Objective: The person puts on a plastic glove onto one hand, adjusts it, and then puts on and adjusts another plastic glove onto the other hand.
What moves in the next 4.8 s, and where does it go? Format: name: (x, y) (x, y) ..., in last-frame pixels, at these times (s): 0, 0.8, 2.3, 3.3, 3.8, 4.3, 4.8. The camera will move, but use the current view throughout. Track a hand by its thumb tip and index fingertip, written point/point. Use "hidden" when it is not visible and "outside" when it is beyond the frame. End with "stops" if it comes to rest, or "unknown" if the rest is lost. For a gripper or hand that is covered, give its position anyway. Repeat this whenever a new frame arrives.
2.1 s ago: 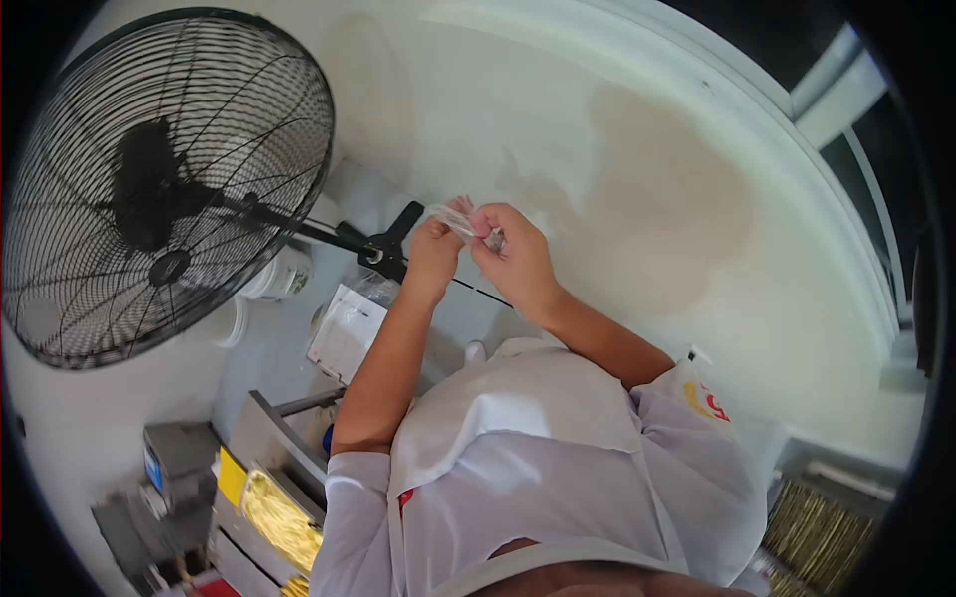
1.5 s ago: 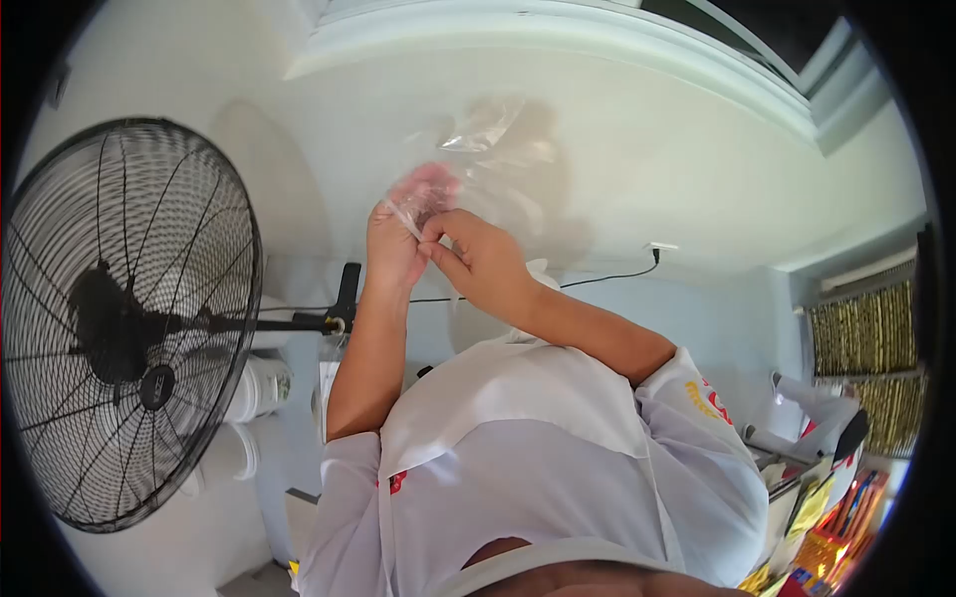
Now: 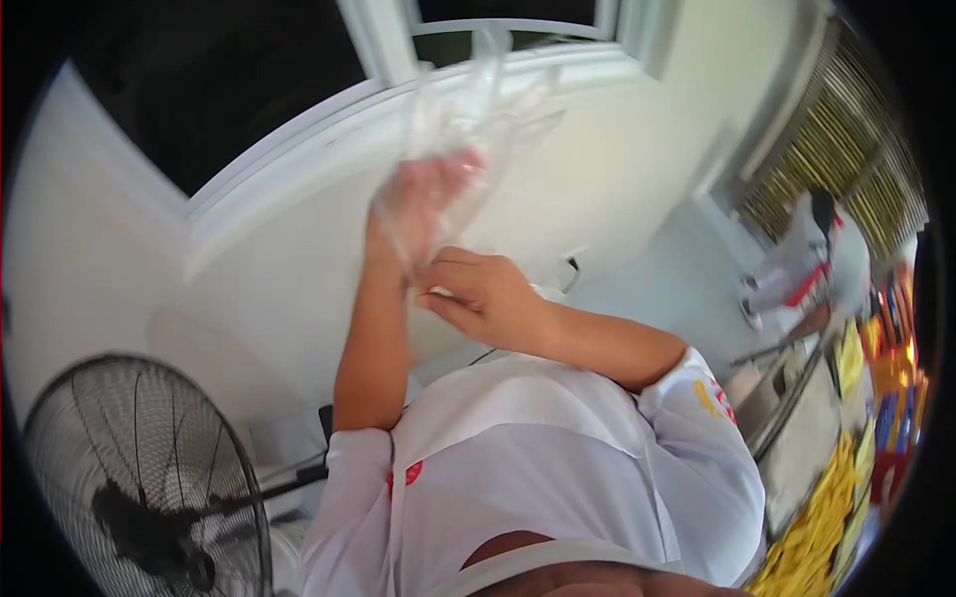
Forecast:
clear plastic glove: (448, 167) (488, 196) (609, 161) (783, 399) (744, 500) (738, 549) (759, 573)
clear plastic glove: hidden hidden hidden (742, 405) (676, 462) (626, 522) (655, 517)
left hand: (393, 163)/(437, 129) (480, 165)/(511, 134) (577, 97)/(629, 92) (776, 443)/(816, 433) (697, 538)/(733, 555) (787, 579)/(769, 588) (805, 589)/outside
right hand: (426, 305)/(420, 295) (422, 303)/(425, 297) (536, 281)/(536, 271) (763, 395)/(773, 408) (708, 470)/(715, 475) (661, 549)/(668, 554) (677, 542)/(676, 548)

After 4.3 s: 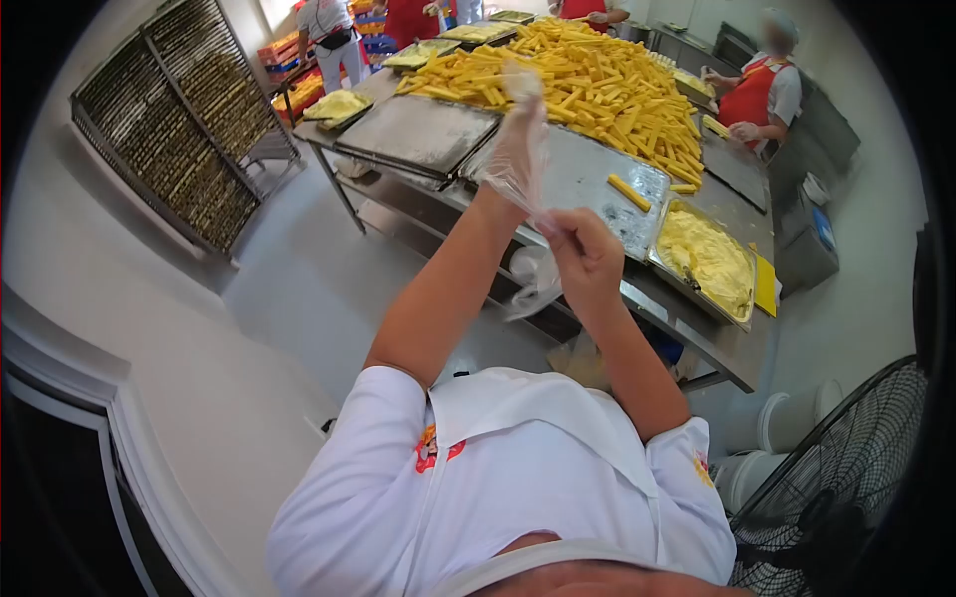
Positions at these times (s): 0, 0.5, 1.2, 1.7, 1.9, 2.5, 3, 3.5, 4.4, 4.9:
clear plastic glove: (517, 157) (530, 119) (533, 145) (563, 159) (565, 186) (555, 128) (512, 141) (514, 171) (547, 178) (552, 177)
clear plastic glove: (535, 281) (519, 255) (511, 303) (558, 264) (537, 279) (538, 249) (515, 269) (582, 253) (587, 241) (591, 239)
left hand: (529, 87)/(540, 98) (532, 59)/(558, 69) (583, 113)/(566, 78) (586, 204)/(608, 148) (596, 233)/(615, 183) (605, 76)/(609, 47) (499, 61)/(577, 90) (532, 110)/(561, 111) (623, 169)/(562, 83) (627, 173)/(568, 82)
right hand: (544, 232)/(545, 222) (532, 220)/(538, 217) (515, 259)/(518, 248) (583, 217)/(582, 212) (563, 227)/(560, 223) (563, 215)/(560, 208) (514, 233)/(514, 223) (609, 206)/(624, 184) (646, 179)/(616, 171) (629, 179)/(615, 170)

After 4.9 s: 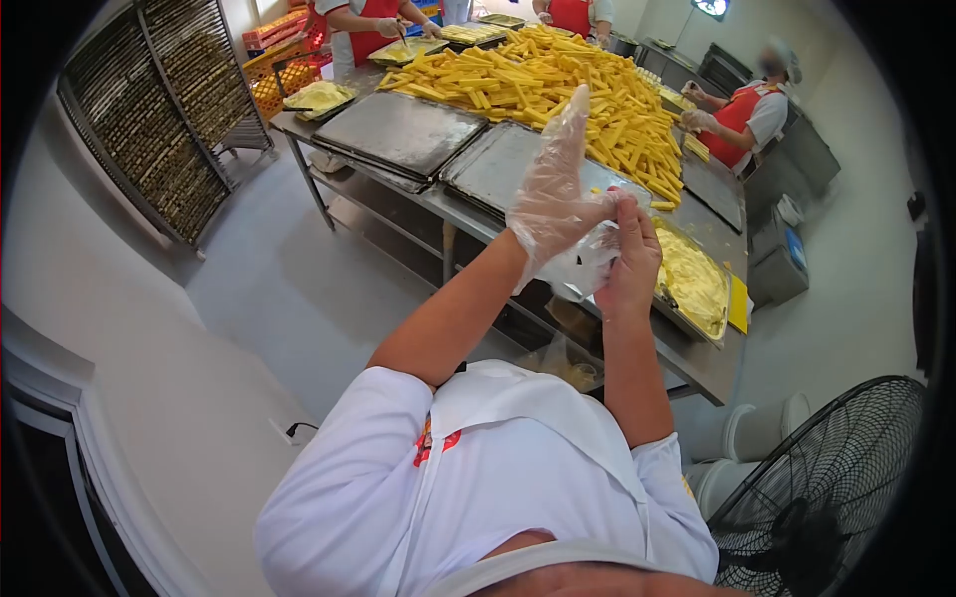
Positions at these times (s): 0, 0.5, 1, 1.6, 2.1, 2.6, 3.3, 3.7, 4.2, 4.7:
clear plastic glove: (553, 194) (540, 177) (559, 169) (586, 166) (525, 153) (572, 324) (609, 372) (605, 387) (590, 302) (597, 310)
clear plastic glove: (586, 260) (533, 279) (546, 279) (533, 275) (510, 280) hidden hidden hidden (640, 286) (651, 289)
left hand: (631, 197)/(581, 98) (574, 115)/(557, 104) (556, 91)/(582, 100) (684, 191)/(679, 103) (499, 77)/(595, 28) (629, 233)/(685, 382) (596, 468)/(716, 404) (576, 468)/(725, 405) (553, 214)/(670, 242) (572, 230)/(659, 239)
right hand: (630, 203)/(615, 192) (519, 269)/(560, 222) (566, 246)/(578, 246) (544, 249)/(549, 228) (529, 254)/(529, 240) (570, 292)/(557, 275) (515, 293)/(559, 308) (506, 319)/(556, 330) (710, 251)/(649, 210) (682, 255)/(676, 240)

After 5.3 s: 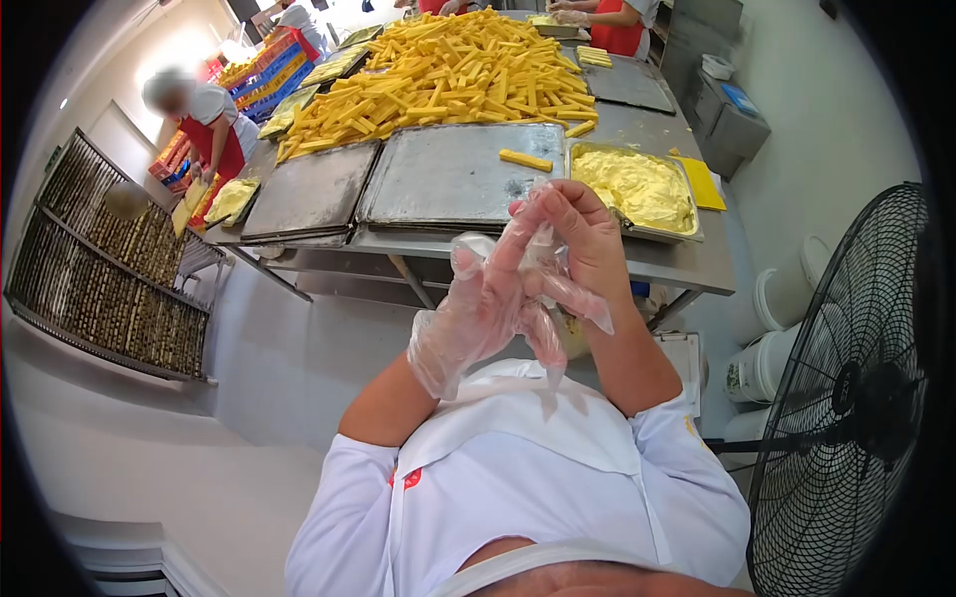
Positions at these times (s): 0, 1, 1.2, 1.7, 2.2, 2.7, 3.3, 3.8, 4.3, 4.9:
clear plastic glove: (481, 306) (437, 272) (446, 275) (434, 263) (432, 267) (437, 264) (429, 261) (431, 263) (436, 252) (409, 239)
clear plastic glove: (538, 261) (525, 252) (525, 256) (509, 250) (508, 264) (514, 257) (507, 259) (511, 249) (503, 248) (498, 249)
left hand: (435, 241)/(540, 199) (363, 223)/(450, 158) (385, 246)/(475, 163) (346, 229)/(450, 153) (343, 234)/(449, 148) (366, 231)/(451, 151) (340, 229)/(429, 146) (352, 220)/(444, 150) (384, 245)/(446, 146) (329, 201)/(403, 125)
right hand: (552, 202)/(545, 187) (538, 183)/(518, 173) (544, 188)/(527, 186) (511, 191)/(495, 182) (503, 198)/(470, 212) (531, 204)/(516, 194) (533, 191)/(498, 187) (529, 186)/(516, 183) (526, 179)/(504, 177) (539, 173)/(495, 177)

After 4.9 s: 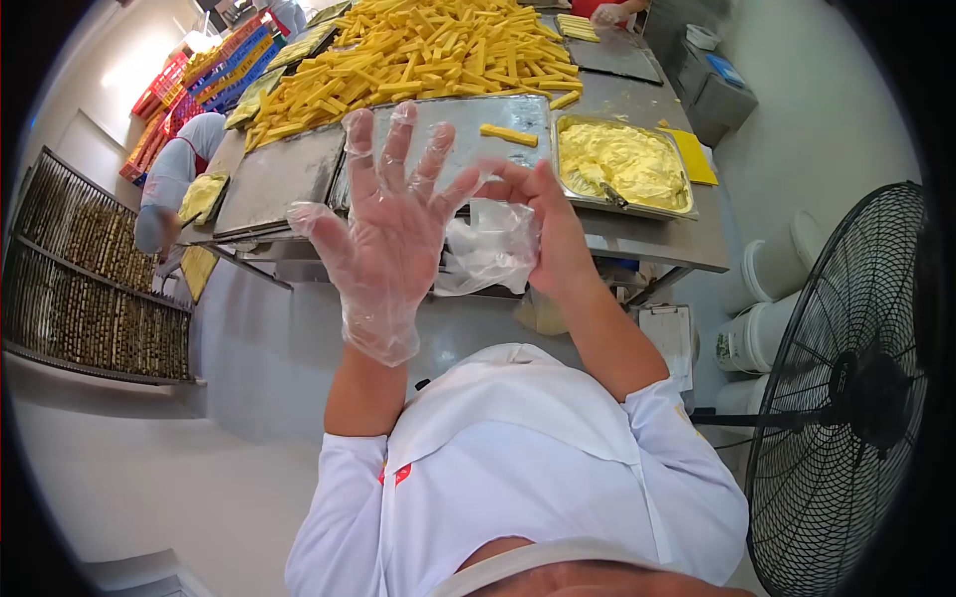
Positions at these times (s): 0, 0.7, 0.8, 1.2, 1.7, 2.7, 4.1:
clear plastic glove: (388, 246) (413, 253) (415, 253) (423, 255) (423, 245) (427, 201) (411, 181)
clear plastic glove: (490, 248) (496, 244) (498, 245) (500, 255) (496, 259) (432, 285) (453, 277)
left hand: (288, 217)/(373, 111) (321, 218)/(398, 118) (324, 223)/(403, 119) (328, 232)/(415, 114) (343, 243)/(392, 117) (517, 179)/(486, 111) (397, 122)/(407, 122)
right hand: (536, 160)/(484, 164) (517, 176)/(502, 168) (521, 174)/(505, 169) (510, 190)/(500, 184) (507, 185)/(489, 174) (438, 265)/(436, 256) (439, 269)/(450, 219)

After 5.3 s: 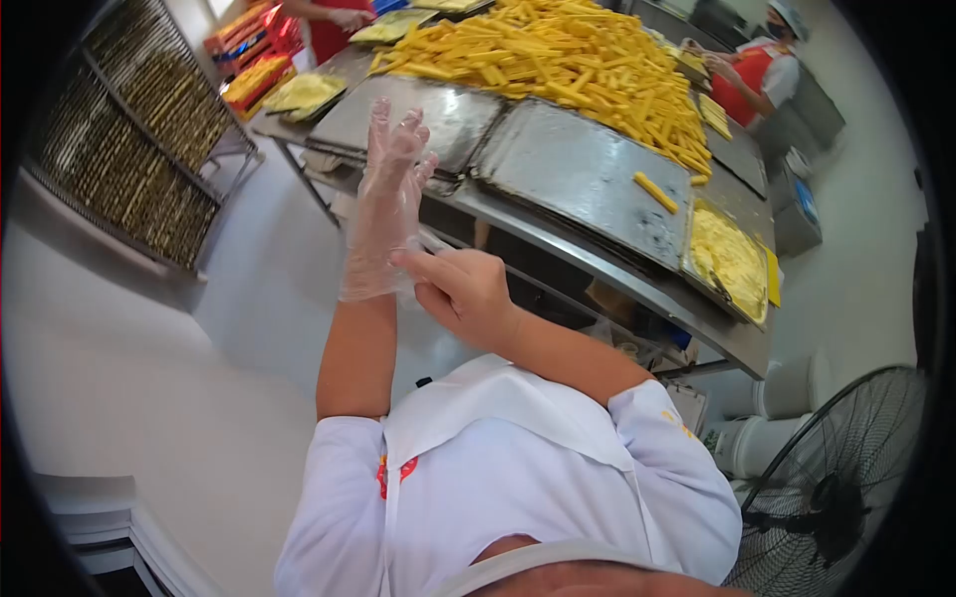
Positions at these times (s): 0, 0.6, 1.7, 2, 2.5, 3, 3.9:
clear plastic glove: (385, 201) (185, 250) (155, 134) (167, 100) (205, 54) (253, 16) (330, 16)
clear plastic glove: hidden hidden (164, 134) hidden hidden hidden outside
left hand: (413, 137)/(390, 107) (167, 221)/(174, 215) (159, 120)/(158, 124) (169, 86)/(174, 87) (197, 38)/(216, 35) (248, 6)/(257, 12) (339, 18)/(338, 20)
right hand: (425, 281)/(404, 257) (217, 268)/(197, 263) (161, 139)/(160, 132) (168, 112)/(166, 107) (205, 66)/(205, 70) (242, 24)/(243, 27) outside

